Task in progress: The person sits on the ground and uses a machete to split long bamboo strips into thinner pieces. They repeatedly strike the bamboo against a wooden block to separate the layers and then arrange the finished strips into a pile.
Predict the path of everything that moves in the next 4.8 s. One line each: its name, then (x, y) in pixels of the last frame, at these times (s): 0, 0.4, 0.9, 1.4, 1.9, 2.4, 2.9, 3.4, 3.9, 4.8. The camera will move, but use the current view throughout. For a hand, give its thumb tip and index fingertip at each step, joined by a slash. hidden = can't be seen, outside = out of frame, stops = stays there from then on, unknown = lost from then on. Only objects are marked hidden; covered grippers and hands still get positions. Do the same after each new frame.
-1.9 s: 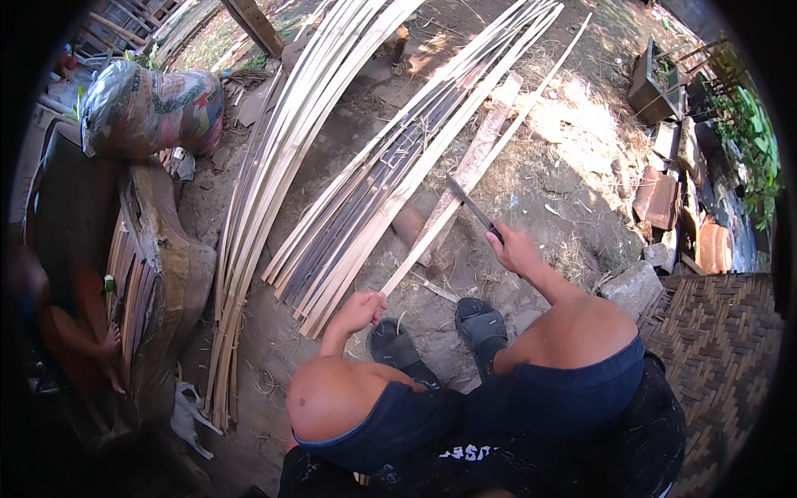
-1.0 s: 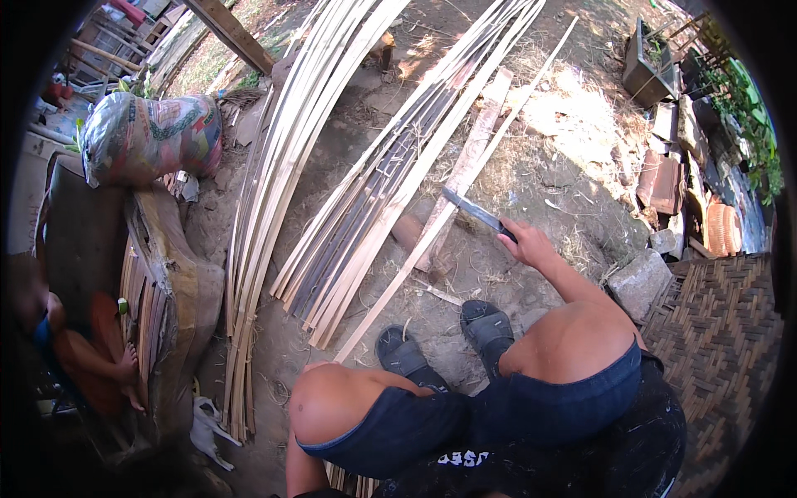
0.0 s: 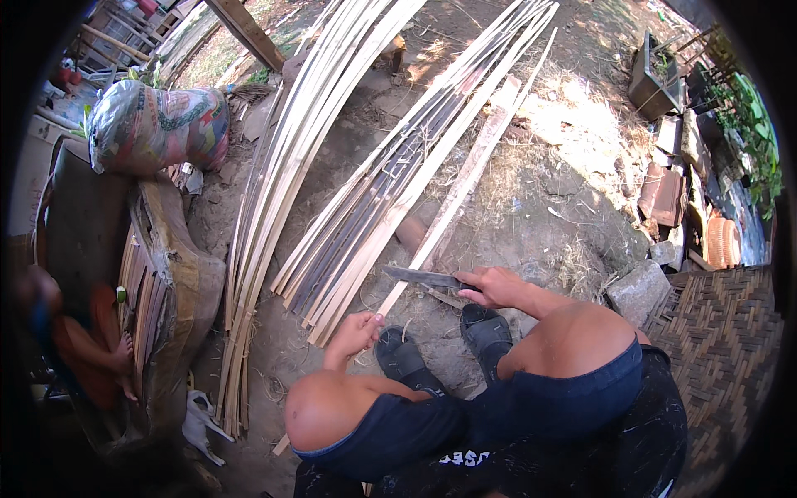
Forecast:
machete with black handle: (430, 279) (507, 197) (483, 209) (427, 283) (483, 210) (443, 251) (504, 187) (535, 171) (444, 252) (498, 190)
long thin bamboo strip: (433, 239) (433, 245) (430, 256) (422, 260) (413, 271) (413, 271) (396, 292) (405, 278) (401, 287) (399, 285)
left hand: (380, 315)/(382, 329) (351, 351)/(354, 363) (368, 338)/(369, 350) (370, 324)/(368, 335) (349, 356)/(351, 370) (361, 344)/(363, 356) (356, 360)/(354, 368) (378, 318)/(375, 324) (382, 321)/(382, 329) (388, 297)/(390, 318)
right hand: (470, 273)/(469, 258) (520, 221)/(524, 216) (499, 235)/(503, 225) (460, 299)/(458, 283) (499, 235)/(501, 223) (477, 268)/(480, 255) (515, 211)/(521, 207) (532, 198)/(538, 196) (486, 251)/(490, 242) (511, 217)/(516, 210)

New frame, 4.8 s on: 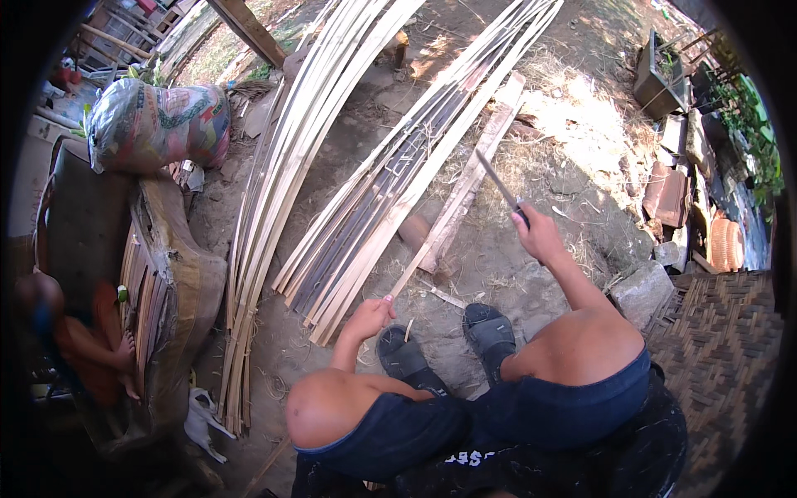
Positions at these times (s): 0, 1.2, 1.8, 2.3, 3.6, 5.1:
machete with black handle: (502, 188) (451, 244) (474, 223) (492, 207) (451, 248) (530, 248)
long thin bamboo strip: (401, 284) (401, 295) (394, 303) (385, 307) (397, 295) (265, 429)
left hand: (390, 296)/(392, 317) (385, 307)/(392, 321) (384, 311)/(388, 319) (372, 318)/(374, 329) (394, 305)/(393, 316) (402, 270)/(399, 281)
right hand: (516, 216)/(520, 209) (477, 268)/(479, 253) (488, 255)/(490, 241) (507, 233)/(510, 222) (474, 283)/(474, 267) (523, 246)/(528, 232)

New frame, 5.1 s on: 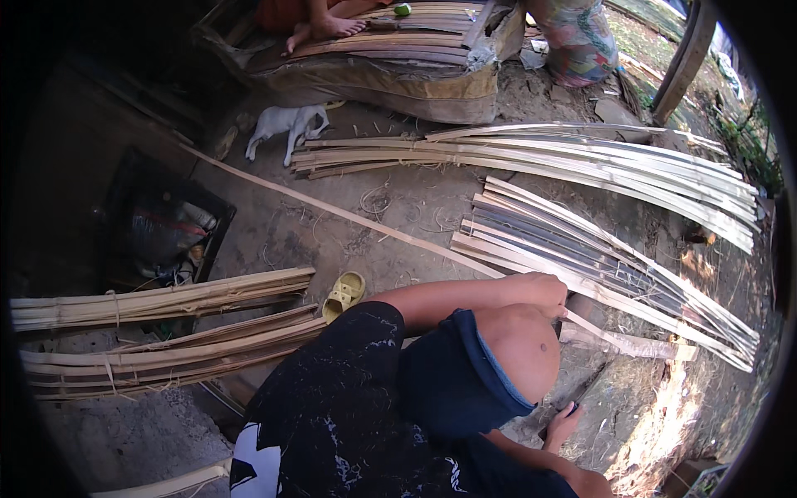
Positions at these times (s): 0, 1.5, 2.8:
machete with black handle: (572, 410) (569, 365) (516, 347)
long thin bamboo strip: (398, 234) (306, 195) (306, 195)
long thin bamboo strip: hidden (647, 307) (641, 336)
left hand: (562, 313)/(547, 311) (542, 247)/(545, 240) (617, 330)/(606, 330)
right hand: (574, 403)/(584, 403) (545, 392)/(559, 392) (519, 391)/(534, 376)

